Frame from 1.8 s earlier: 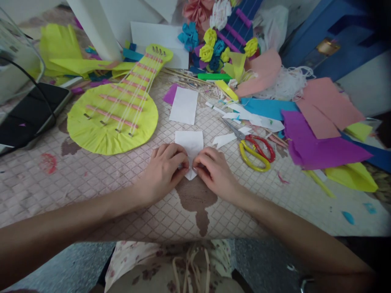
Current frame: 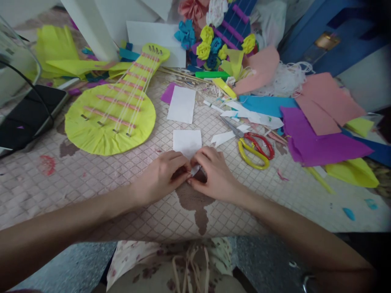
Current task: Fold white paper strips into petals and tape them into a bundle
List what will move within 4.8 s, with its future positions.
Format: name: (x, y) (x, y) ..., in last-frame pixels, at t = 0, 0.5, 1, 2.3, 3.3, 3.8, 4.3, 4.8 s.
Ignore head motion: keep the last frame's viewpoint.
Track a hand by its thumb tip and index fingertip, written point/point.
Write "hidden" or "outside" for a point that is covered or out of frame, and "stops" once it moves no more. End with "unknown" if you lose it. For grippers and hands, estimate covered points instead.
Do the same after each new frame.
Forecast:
white paper petal being folded: (188, 148) (188, 150) (189, 150) (188, 149) (188, 153) (187, 157) (184, 138) (190, 161)
left hand: (187, 174)/(188, 174) (186, 174)/(188, 173) (190, 175)/(190, 171) (190, 177)/(190, 170) (177, 149)/(181, 146) (193, 146)/(205, 148) (178, 131)/(180, 123) (180, 175)/(182, 163)
right hand: (192, 178)/(194, 168) (202, 163)/(202, 166) (196, 166)/(201, 164) (202, 163)/(203, 164) (219, 160)/(210, 155) (227, 158)/(219, 152) (225, 158)/(218, 154) (197, 194)/(192, 178)

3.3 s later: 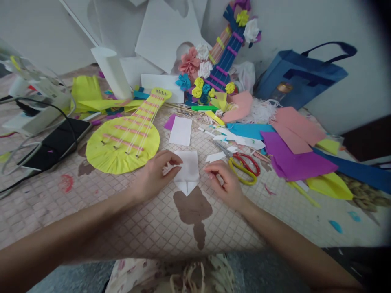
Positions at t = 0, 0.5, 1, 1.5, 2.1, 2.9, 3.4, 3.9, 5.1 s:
white paper petal being folded: (187, 171) (186, 175) (183, 159) (189, 178) (193, 181) (193, 179) (192, 178) stops
left hand: (178, 168)/(182, 165) (191, 165)/(201, 167) (179, 152)/(180, 146) (181, 189)/(183, 179) (180, 197)/(187, 197) (185, 192)/(187, 195) (186, 189)/(187, 191) (188, 189)/(187, 190) (188, 193)/(188, 190)
right hand: (212, 176)/(205, 172) (218, 174)/(211, 169) (217, 175)/(210, 171) (196, 208)/(191, 192) (205, 195)/(200, 195) (203, 195)/(202, 198) (197, 193)/(198, 195) stops

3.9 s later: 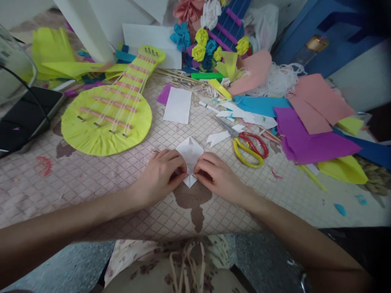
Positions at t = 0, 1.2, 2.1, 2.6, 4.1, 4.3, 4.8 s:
left hand: (185, 172)/(184, 174) (184, 177)/(185, 174) (184, 176)/(184, 175) (184, 170)/(185, 169) (189, 182)/(187, 175) (183, 173)/(186, 172) (179, 167)/(180, 167)
right hand: (196, 174)/(197, 177) (195, 177)/(195, 177) (187, 182)/(193, 176) (187, 183)/(192, 174) (190, 178)/(198, 168) (190, 178)/(196, 167) (211, 174)/(204, 174)

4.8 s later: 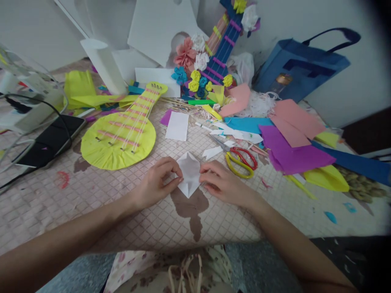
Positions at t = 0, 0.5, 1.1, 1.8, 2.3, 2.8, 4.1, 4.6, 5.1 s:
white paper petal being folded: (188, 174) (188, 172) (188, 168) (186, 168) (187, 169) (192, 160) (182, 173) stops
left hand: (179, 178)/(180, 178) (184, 193)/(185, 195) (190, 201)/(189, 193) (175, 168)/(178, 168) (190, 153)/(188, 151) (188, 152)/(188, 152) (160, 181)/(169, 182) (161, 181)/(169, 184) (164, 178)/(173, 181)
right hand: (207, 184)/(201, 184) (203, 188)/(200, 191) (198, 187)/(195, 190) (203, 167)/(195, 164) (205, 162)/(199, 158) (205, 150)/(207, 154) (201, 186)/(197, 188) (199, 184)/(197, 187) (200, 182)/(198, 183)

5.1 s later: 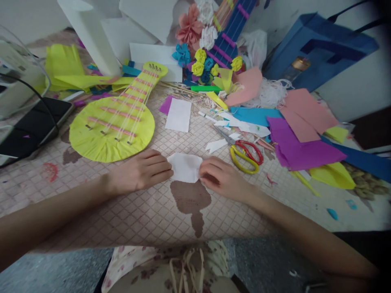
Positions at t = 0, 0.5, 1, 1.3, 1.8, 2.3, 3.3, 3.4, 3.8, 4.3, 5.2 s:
left hand: (164, 173)/(174, 176) (164, 175)/(170, 172) (167, 170)/(167, 172) (168, 169)/(167, 171) (169, 169)/(166, 171) (168, 168)/(165, 171) (164, 167)/(171, 169) (166, 167)/(170, 169) stops
right hand: (203, 177)/(201, 179) (202, 179)/(198, 180) (201, 176)/(200, 176) (201, 174)/(201, 176) (201, 173)/(202, 177) (201, 173)/(202, 177) (201, 171)/(198, 174) (202, 168)/(198, 174) (203, 171)/(203, 173) stops

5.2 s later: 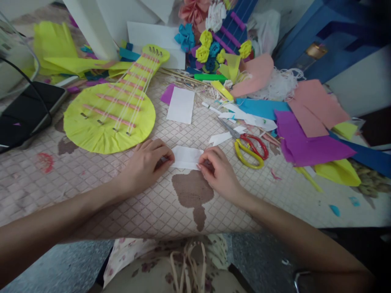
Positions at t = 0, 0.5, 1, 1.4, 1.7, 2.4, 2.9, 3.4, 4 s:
left hand: (170, 160)/(171, 161) (173, 161)/(171, 161) (172, 160)/(171, 161) (182, 164)/(170, 161) (171, 162)/(170, 161) (173, 160)/(170, 160) (169, 159)/(170, 160) (196, 143)/(198, 145) (200, 149)/(202, 148)
right hand: (203, 166)/(201, 165) (199, 166)/(199, 166) (200, 165)/(199, 167) (191, 166)/(198, 166) (201, 167)/(199, 168) (202, 165)/(198, 167) (204, 165)/(201, 163) (224, 148)/(221, 150) (227, 150)/(223, 150)

